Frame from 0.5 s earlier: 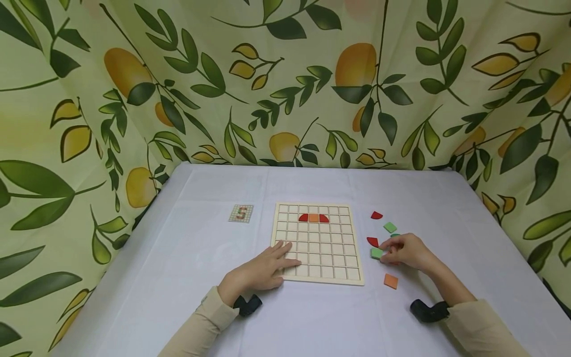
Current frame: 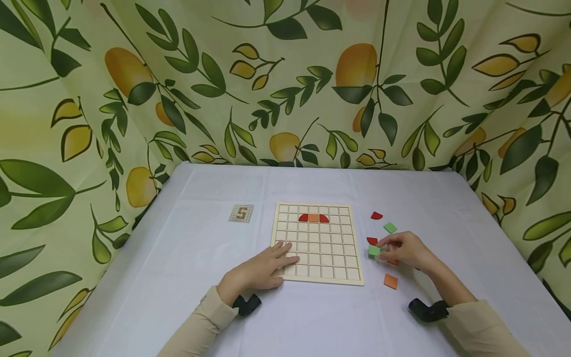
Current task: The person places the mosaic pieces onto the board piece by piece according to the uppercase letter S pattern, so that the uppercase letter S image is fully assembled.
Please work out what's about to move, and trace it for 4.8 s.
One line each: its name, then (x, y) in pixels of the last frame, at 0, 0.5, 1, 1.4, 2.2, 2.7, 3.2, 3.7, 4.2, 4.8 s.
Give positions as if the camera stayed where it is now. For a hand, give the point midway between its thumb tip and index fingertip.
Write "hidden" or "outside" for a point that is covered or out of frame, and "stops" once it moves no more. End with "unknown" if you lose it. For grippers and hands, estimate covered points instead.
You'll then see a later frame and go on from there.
light green square tile: (375, 251) (367, 247) (359, 242) (351, 238) (336, 232) (324, 228) (317, 226) (310, 225) (304, 226) (303, 226)
right hand: (381, 257) (374, 252) (366, 246) (359, 242) (343, 234) (332, 231) (323, 229) (315, 227) (311, 227) (309, 228)

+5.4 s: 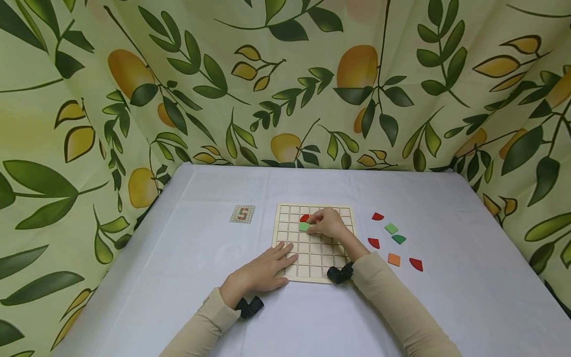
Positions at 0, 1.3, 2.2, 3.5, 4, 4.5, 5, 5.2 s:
right hand: (310, 228) (319, 230) (344, 238) (390, 236) (403, 241) stops

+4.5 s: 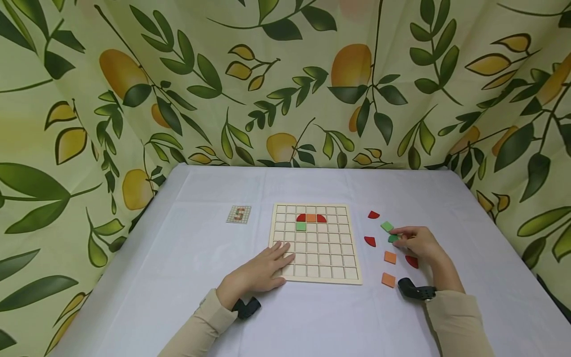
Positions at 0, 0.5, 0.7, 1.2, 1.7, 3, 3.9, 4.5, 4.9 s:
dark green quarter-circle tile: (393, 239) (392, 238) (392, 237) (389, 237) (378, 237) (345, 238) (325, 236) (315, 236) (309, 235)
right hand: (398, 240) (399, 241) (397, 241) (394, 240) (380, 240) (346, 241) (327, 239) (315, 240) (309, 239)

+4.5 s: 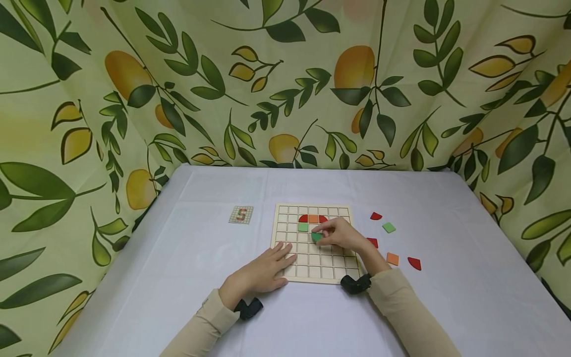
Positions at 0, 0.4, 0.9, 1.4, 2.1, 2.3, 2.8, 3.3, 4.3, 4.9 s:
dark green quarter-circle tile: (317, 237) (311, 236) (306, 236) stops
right hand: (317, 240) (311, 240) (306, 240) (304, 240) (306, 240) (306, 240) (312, 241) (328, 242) (363, 245) (381, 249)

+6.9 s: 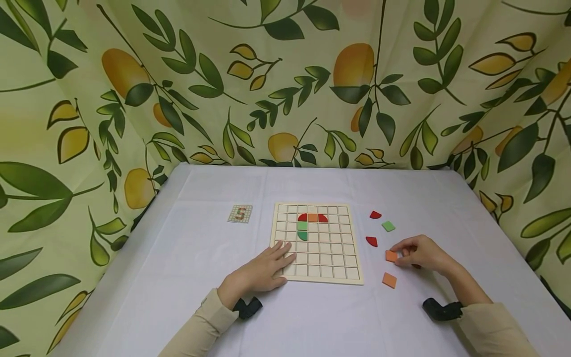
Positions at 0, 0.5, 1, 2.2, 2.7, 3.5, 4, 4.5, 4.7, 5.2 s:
orange square tile: (391, 256) (387, 252) (379, 248) (360, 242) (352, 242) (336, 241) (328, 238) (322, 237) (320, 236) (316, 236)
right hand: (397, 261) (392, 257) (386, 253) (367, 247) (358, 246) (342, 244) (334, 241) (326, 240) (324, 240) (320, 239)

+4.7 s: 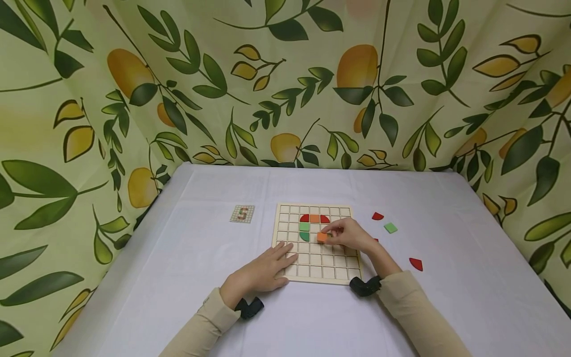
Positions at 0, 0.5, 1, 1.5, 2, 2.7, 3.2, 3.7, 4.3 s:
right hand: (326, 240) (322, 239) (320, 240) (319, 240) (319, 239) (324, 240) (332, 242) (341, 244) (359, 246)

